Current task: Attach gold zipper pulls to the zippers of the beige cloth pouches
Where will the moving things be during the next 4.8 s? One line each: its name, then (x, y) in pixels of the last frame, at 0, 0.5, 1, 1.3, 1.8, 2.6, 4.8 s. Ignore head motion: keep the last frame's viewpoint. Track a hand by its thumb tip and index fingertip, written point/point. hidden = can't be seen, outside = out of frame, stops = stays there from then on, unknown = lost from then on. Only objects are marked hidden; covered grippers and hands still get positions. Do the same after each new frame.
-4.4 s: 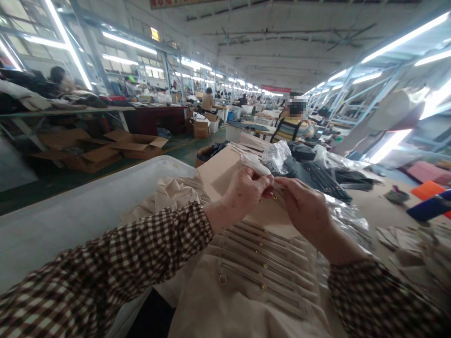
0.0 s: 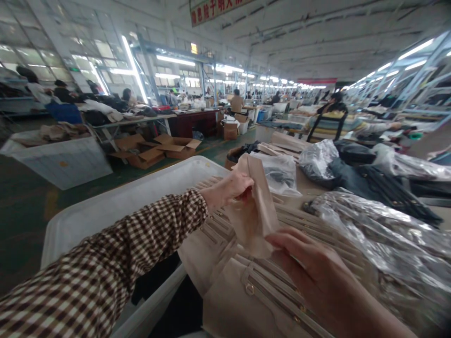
beige zippered cloth pouch: (254, 207) (273, 209) outside outside outside outside hidden
left hand: (249, 182)/(250, 192) (275, 180)/(277, 191) outside/(273, 336) (271, 305)/(260, 303) (268, 299)/(260, 297) (267, 301)/(260, 296) unknown
right hand: (277, 248)/(261, 244) (296, 197)/(296, 199) outside outside outside (310, 335)/(297, 291) unknown

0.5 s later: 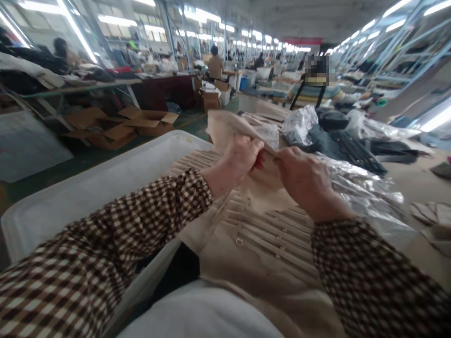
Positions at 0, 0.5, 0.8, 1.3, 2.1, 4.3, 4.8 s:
beige zippered cloth pouch: (259, 171) (315, 315) (269, 312) (267, 301) (258, 286) hidden hidden
left hand: (261, 143)/(263, 153) (285, 273)/(261, 271) (257, 252)/(248, 252) (254, 248)/(248, 248) (254, 250)/(248, 248) unknown
right hand: (281, 158)/(281, 161) outside/(333, 290) (307, 287)/(317, 307) (306, 278)/(315, 288) (287, 266)/(278, 238) unknown

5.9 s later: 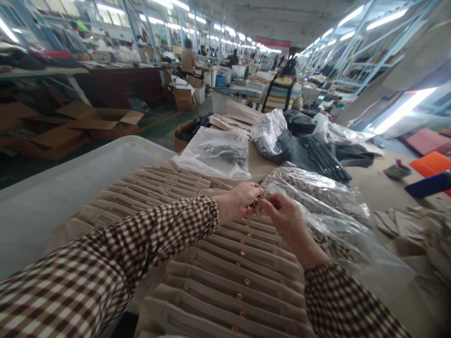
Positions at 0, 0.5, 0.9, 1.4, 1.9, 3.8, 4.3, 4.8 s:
bunch of gold zipper pulls with beige tabs: (255, 206) (252, 201) (249, 197) (245, 192) stops
clear plastic bag of zipper pulls: (328, 216) (328, 216) (328, 216) (328, 216) (328, 216) (328, 216) (321, 201) (315, 186)
right hand: (262, 199)/(267, 207) (257, 196)/(257, 196) (265, 180)/(267, 182) (264, 181)/(265, 181) unknown

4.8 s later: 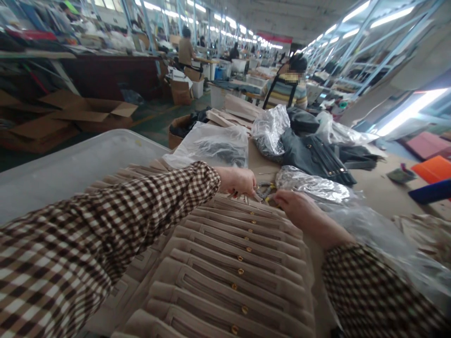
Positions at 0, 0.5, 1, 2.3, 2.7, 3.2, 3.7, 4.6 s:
right hand: (277, 203)/(275, 209) (260, 203)/(259, 209) (265, 209)/(264, 210) (261, 208)/(259, 212) (263, 208)/(259, 212) (262, 208)/(260, 211) (261, 208)/(259, 212) (252, 180)/(255, 184)

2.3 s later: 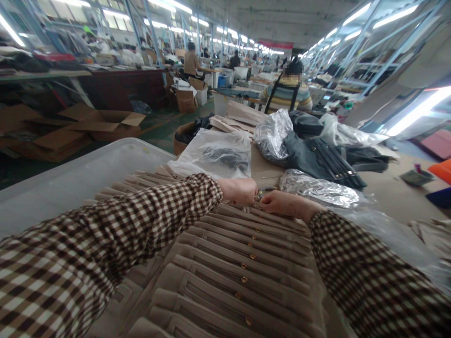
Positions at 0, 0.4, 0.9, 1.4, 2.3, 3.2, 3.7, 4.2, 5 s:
bunch of gold zipper pulls with beige tabs: (247, 204) (242, 204) (247, 205) (247, 206) (244, 200) (252, 206) (252, 210) (241, 189) (235, 179)
left hand: (249, 205)/(248, 207) (247, 202)/(244, 203) (253, 203)/(249, 204) (252, 203)/(249, 206) (260, 199)/(257, 200) (259, 210)/(254, 210) (256, 212)/(253, 212) (253, 189)/(251, 192) (257, 176)/(255, 177)
right hand: (264, 213)/(263, 217) (266, 214)/(262, 218) (265, 213)/(263, 216) (264, 214)/(262, 217) (253, 185)/(258, 188) (267, 211)/(262, 213) (266, 211)/(261, 214) (258, 196)/(257, 200) (256, 172)/(257, 172)

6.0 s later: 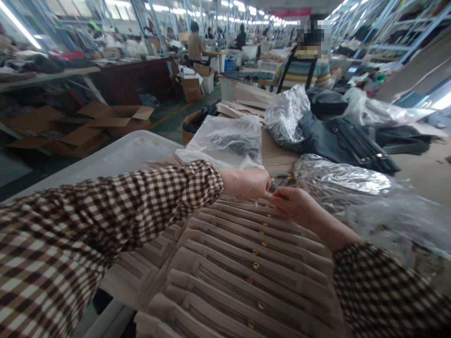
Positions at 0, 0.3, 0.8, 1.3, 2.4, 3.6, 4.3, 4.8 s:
bunch of gold zipper pulls with beige tabs: (255, 199) (254, 201) (253, 202) (239, 189) (162, 201) (224, 196) (243, 199) (250, 212)
left hand: (267, 197)/(262, 200) (264, 199)/(260, 201) (259, 199)/(257, 201) (247, 182)/(244, 187) (178, 187)/(181, 187) (243, 171)/(238, 173) (268, 184)/(264, 185) (268, 208)/(263, 212)
right hand: (269, 199)/(274, 207) (276, 203)/(269, 206) (276, 206)/(272, 211) (274, 202)/(273, 206) (210, 170)/(210, 174) (246, 183)/(242, 187) (283, 188)/(286, 193) (273, 208)/(271, 210)

